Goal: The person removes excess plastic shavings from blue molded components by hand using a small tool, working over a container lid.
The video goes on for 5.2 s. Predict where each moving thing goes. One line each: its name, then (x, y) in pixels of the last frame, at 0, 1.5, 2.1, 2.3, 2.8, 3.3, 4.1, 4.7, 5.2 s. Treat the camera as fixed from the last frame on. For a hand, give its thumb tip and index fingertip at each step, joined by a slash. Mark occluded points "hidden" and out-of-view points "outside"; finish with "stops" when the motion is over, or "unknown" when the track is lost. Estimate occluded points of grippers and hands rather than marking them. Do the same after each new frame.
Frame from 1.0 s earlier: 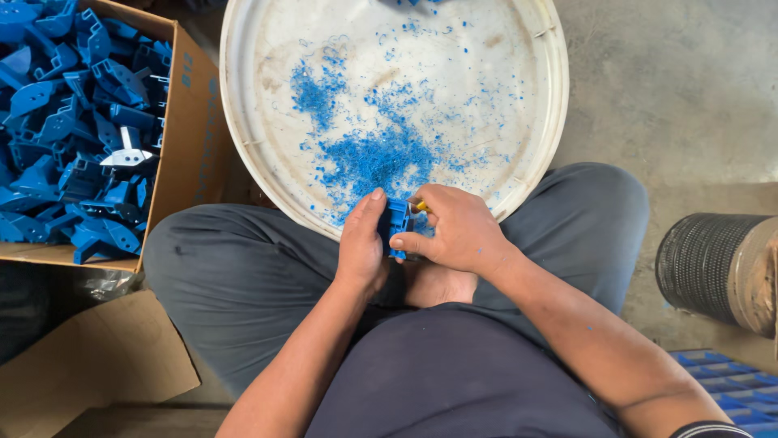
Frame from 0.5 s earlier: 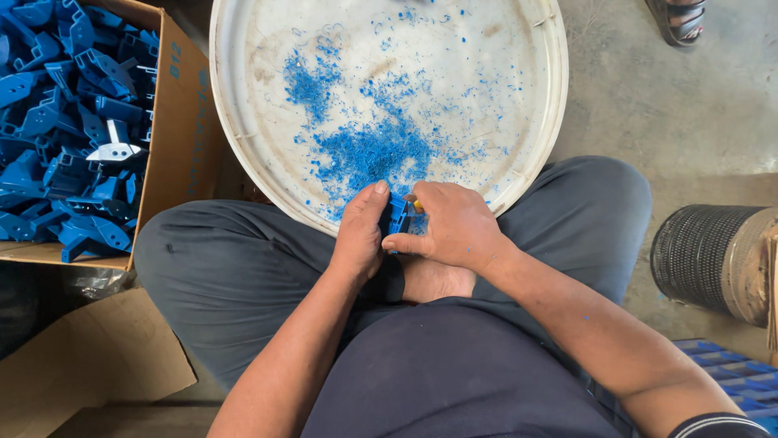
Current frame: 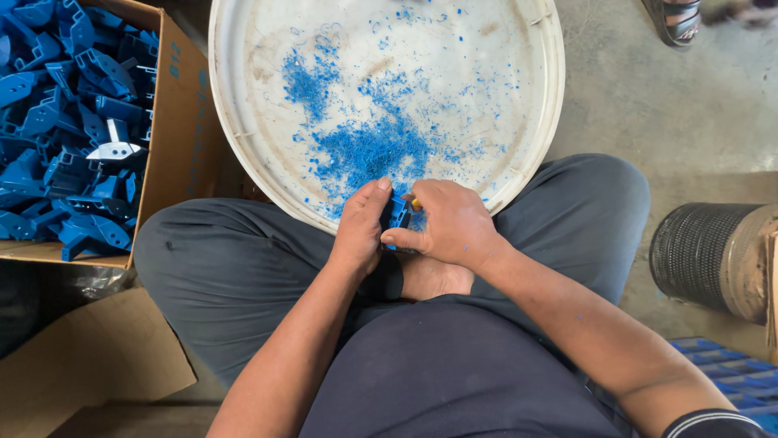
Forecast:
blue molded plastic part: (396, 215) (393, 206) (383, 204) (384, 208) (387, 210) (388, 211) (387, 204) stops
left hand: (383, 182)/(393, 198) (376, 199)/(380, 201) (369, 181)/(380, 189) (368, 177)/(379, 191) (372, 176)/(380, 195) (376, 174)/(380, 194) (373, 169)/(380, 190) stops
right hand: (384, 242)/(416, 207) (391, 220)/(427, 218) (393, 224)/(420, 207) (388, 243)/(409, 201) (386, 245)/(412, 207) (382, 253)/(407, 206) (386, 241)/(411, 216) stops

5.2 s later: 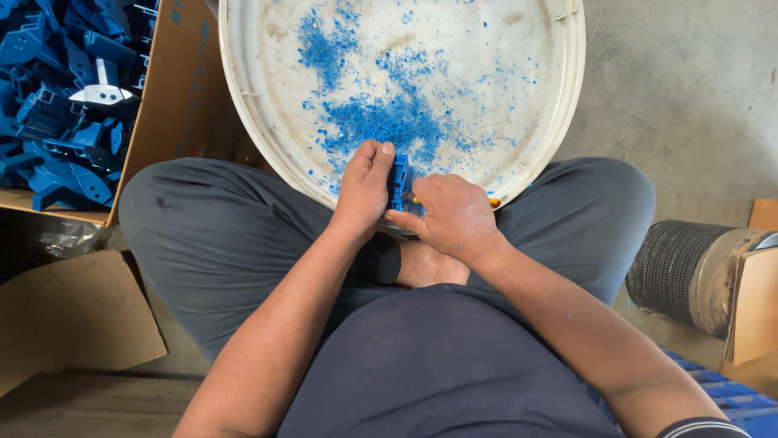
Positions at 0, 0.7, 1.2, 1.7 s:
left hand: (389, 146)/(393, 164) (366, 146)/(378, 151) (365, 146)/(376, 154) (395, 155)/(402, 162)
right hand: (390, 219)/(422, 205) (398, 201)/(428, 202) (402, 194)/(428, 207) (432, 166)/(442, 166)

